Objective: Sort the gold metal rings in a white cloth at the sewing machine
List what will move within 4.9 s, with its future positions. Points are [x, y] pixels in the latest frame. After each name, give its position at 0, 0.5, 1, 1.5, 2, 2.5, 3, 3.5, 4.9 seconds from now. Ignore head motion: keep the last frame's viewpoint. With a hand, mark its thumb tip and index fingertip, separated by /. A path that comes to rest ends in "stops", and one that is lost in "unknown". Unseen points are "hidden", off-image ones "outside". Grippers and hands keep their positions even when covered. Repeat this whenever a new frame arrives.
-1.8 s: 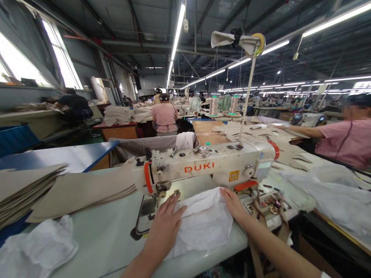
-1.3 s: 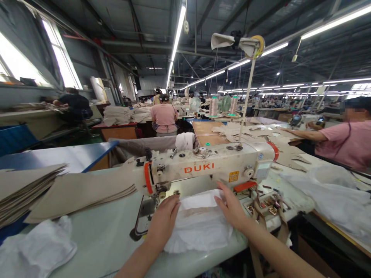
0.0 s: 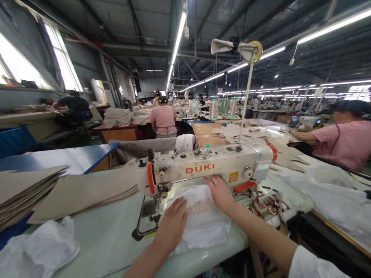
thin white cloth: [198, 212] [196, 211] [196, 209] [196, 208] [197, 208] [198, 213] [196, 202] [196, 200] [203, 190]
pile of gold metal rings: [199, 208] [198, 207] [204, 210] [207, 210] [201, 210] [199, 212] [198, 214] [200, 219] [200, 219]
left hand: [184, 213]/[188, 202] [185, 209]/[187, 200] [187, 208]/[187, 199] [185, 220]/[189, 213] [178, 201]/[182, 203] [184, 229]/[186, 212] [177, 204]/[184, 202] [184, 202]/[192, 195] [195, 198]/[198, 199]
right hand: [214, 188]/[203, 179] [208, 225]/[202, 211] [207, 188]/[208, 197] [209, 185]/[203, 190] [210, 195]/[205, 192] [210, 212]/[203, 196] [211, 212]/[204, 194] [198, 216]/[194, 192] unknown

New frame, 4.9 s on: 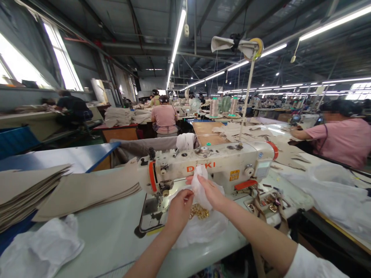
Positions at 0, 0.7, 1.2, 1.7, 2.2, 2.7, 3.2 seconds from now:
thin white cloth: [200, 188] [199, 190] [197, 196] [197, 195] [202, 203] [201, 197] [197, 189]
left hand: [191, 195]/[195, 197] [183, 194]/[185, 196] [182, 196]/[183, 199] [193, 192]/[192, 190] [194, 197]/[198, 192] [193, 209]/[193, 199] [182, 197]/[187, 195]

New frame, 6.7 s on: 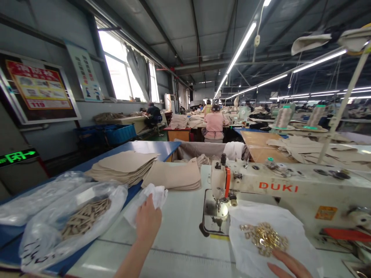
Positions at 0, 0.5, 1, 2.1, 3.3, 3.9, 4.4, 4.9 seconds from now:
thin white cloth: [153, 197] [166, 201] [275, 257] [287, 236] [294, 249] [278, 240] [282, 249] [283, 253]
left hand: [152, 207]/[151, 196] [170, 204]/[166, 194] [265, 248]/[255, 230] unknown

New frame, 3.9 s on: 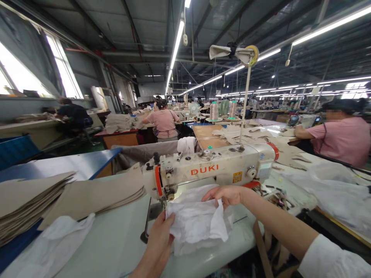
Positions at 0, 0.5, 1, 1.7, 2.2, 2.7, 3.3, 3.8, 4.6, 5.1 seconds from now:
thin white cloth: [196, 219] [201, 224] [202, 227] [202, 227] [200, 218] [199, 214] [197, 212] [194, 212] [182, 211] [182, 207]
left hand: [176, 214]/[177, 208] [178, 227]/[171, 210] [173, 234]/[182, 215] [175, 213]/[181, 217] [173, 204]/[176, 209] [173, 205]/[173, 204] [176, 214]/[175, 205] [171, 215]/[174, 207] unknown
right hand: [218, 205]/[203, 202] [219, 209]/[208, 203] [219, 220]/[212, 210] [221, 204]/[220, 210] [215, 193]/[215, 198] [219, 192]/[211, 191] [210, 196]/[211, 199] [208, 192]/[205, 192] [191, 208]/[186, 211] [183, 230]/[176, 206]

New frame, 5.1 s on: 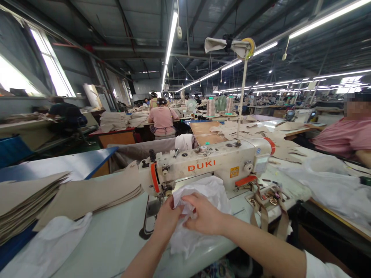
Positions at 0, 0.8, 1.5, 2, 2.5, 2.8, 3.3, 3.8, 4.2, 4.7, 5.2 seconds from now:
thin white cloth: [184, 205] [184, 206] [191, 209] [197, 197] [198, 191] [198, 191] [195, 186] [198, 181] [201, 181] [206, 184] [207, 187]
left hand: [182, 206]/[184, 198] [181, 214]/[183, 212] [178, 205]/[177, 202] [185, 229]/[186, 212] [188, 233]/[188, 215] [191, 233]/[189, 214] [200, 217]/[186, 196] [185, 212]/[182, 193] [185, 208]/[184, 191] [184, 213]/[187, 192] [182, 207]/[185, 191]
right hand: [186, 226]/[179, 204] [191, 202]/[182, 203] [188, 201]/[189, 202] [198, 187]/[194, 187] [202, 180]/[199, 176] [202, 180]/[199, 175] [197, 180]/[196, 176] [202, 178]/[202, 172] [208, 175]/[207, 168] [217, 174]/[219, 170] [219, 177]/[220, 174]

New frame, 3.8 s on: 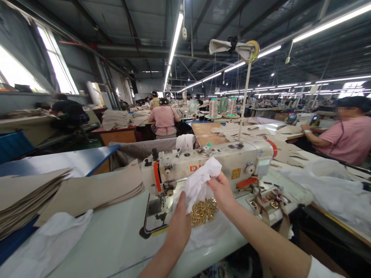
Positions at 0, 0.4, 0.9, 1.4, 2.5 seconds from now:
thin white cloth: [200, 181] [203, 181] [209, 184] [210, 187] [201, 195]
left hand: [185, 213]/[182, 193] [186, 209]/[185, 191] [185, 214]/[188, 192] [183, 208]/[186, 191] [187, 195]/[190, 182]
right hand: [205, 178]/[205, 171] [211, 175]/[210, 167] [221, 174]/[222, 170] [223, 177]/[223, 174] [199, 195]/[200, 182]

